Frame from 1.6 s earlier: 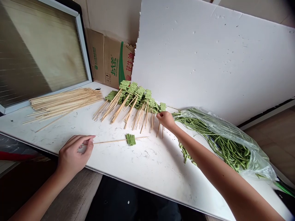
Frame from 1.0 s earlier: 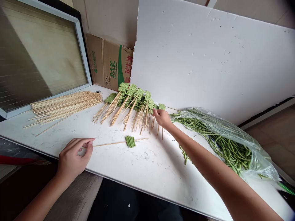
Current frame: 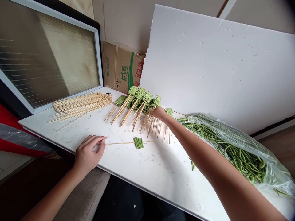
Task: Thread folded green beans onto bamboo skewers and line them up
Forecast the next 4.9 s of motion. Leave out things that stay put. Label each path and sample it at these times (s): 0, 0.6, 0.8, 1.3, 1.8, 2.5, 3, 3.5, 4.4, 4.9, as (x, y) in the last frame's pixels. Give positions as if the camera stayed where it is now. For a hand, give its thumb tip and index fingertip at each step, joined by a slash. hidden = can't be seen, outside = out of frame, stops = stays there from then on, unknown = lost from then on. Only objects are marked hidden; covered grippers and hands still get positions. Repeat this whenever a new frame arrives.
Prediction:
bunch of green bean skewers: (156, 105) (162, 101) (161, 98) (149, 105) (165, 123) (177, 148) (186, 147) (189, 149) (190, 147) (188, 142)
left hand: (103, 141)/(107, 139) (104, 142)/(109, 139) (123, 141)/(125, 138) (151, 134)/(150, 136) (173, 156)/(169, 152) (166, 158)/(162, 162) (157, 120)/(153, 117) (148, 115)/(147, 115) unknown
right hand: (150, 111)/(154, 113) (159, 109)/(163, 111) (158, 108)/(162, 113) (144, 118)/(149, 128) (163, 139)/(161, 147) (176, 162)/(171, 169) (186, 163)/(177, 169) (189, 161)/(181, 169) (189, 159)/(181, 166) (187, 154)/(179, 161)

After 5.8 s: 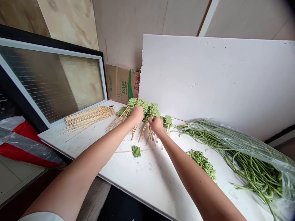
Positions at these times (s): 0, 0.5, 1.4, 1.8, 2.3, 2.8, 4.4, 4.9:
bunch of green bean skewers: (153, 114) (151, 114) (152, 114) (154, 115) (156, 116) hidden (169, 117) (173, 118)
left hand: (139, 115)/(140, 114) (141, 115)/(140, 113) (144, 113)/(140, 113) (148, 112)/(147, 114) (148, 123)/(148, 122) (151, 124)/(148, 123) (146, 119)/(146, 119) (148, 119)/(147, 119)
right hand: (151, 120)/(150, 125) (148, 118)/(148, 123) (149, 116)/(149, 122) (157, 114)/(154, 122) (153, 120)/(153, 124) unknown

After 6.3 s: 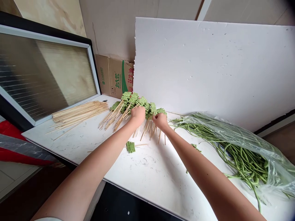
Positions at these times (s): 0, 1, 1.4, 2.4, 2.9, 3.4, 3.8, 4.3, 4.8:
bunch of green bean skewers: (154, 113) (161, 114) (160, 114) (160, 115) (162, 118) (163, 118) stops
right hand: (155, 117)/(156, 121) (163, 118)/(164, 123) (160, 121)/(161, 123) (159, 117)/(161, 122) (165, 123)/(168, 127) (164, 124)/(165, 129) (163, 124)/(164, 129) (161, 126)/(165, 127) (165, 123)/(164, 128)

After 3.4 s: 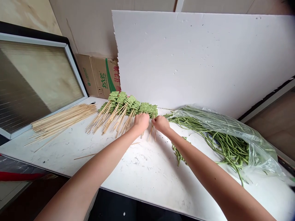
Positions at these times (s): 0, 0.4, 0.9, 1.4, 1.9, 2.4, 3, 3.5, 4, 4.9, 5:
left hand: (147, 121)/(146, 121) (146, 119)/(144, 121) (146, 119)/(144, 121) (146, 119)/(144, 121) (146, 119)/(144, 121) (147, 118)/(144, 120) (138, 116)/(138, 118) (141, 116)/(137, 118) (139, 116)/(137, 117) (141, 115)/(139, 118) (144, 115)/(141, 118)

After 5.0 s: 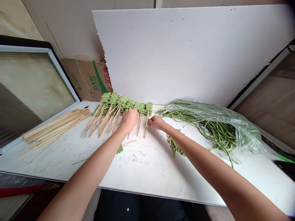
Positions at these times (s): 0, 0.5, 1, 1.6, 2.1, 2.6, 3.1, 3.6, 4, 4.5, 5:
green bean skewer: hidden hidden hidden hidden hidden hidden (121, 105) (121, 105) (123, 102) (138, 108) (142, 111)
small green bean piece: hidden hidden hidden (151, 122) (153, 118) (150, 117) (149, 118) (139, 111) (144, 114) (148, 119) (149, 120)
left hand: (138, 113)/(136, 117) (146, 119)/(145, 119) (146, 115)/(145, 119) (148, 116)/(147, 118) (151, 119)/(147, 119) (149, 121)/(148, 122) (151, 124)/(147, 125) (109, 111)/(112, 112) (113, 112)/(116, 113) (133, 115)/(134, 118) (142, 119)/(143, 122)
right hand: (150, 121)/(151, 127) (148, 124)/(150, 127) (146, 123)/(148, 125) (153, 118)/(152, 124) (157, 115)/(155, 122) (150, 115)/(151, 124) (151, 115)/(151, 120) (139, 108)/(139, 113) (145, 108)/(144, 115) (148, 112)/(148, 119) (152, 114)/(151, 121)

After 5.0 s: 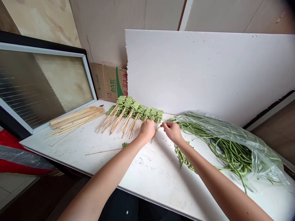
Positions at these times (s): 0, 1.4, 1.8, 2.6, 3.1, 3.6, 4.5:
green bean skewer: (127, 106) (126, 107) (135, 110) (156, 114) stops
left hand: (152, 125)/(152, 128) (127, 117)/(125, 120) (133, 116)/(132, 121) (148, 132)/(142, 137) (126, 126)/(123, 127) (122, 125)/(121, 129) (124, 123)/(124, 128)
right hand: (163, 122)/(161, 128) (171, 136)/(171, 150) (172, 139)/(171, 152) (151, 119)/(151, 126) (159, 122)/(158, 128) (159, 120)/(161, 127) (134, 118)/(137, 126)

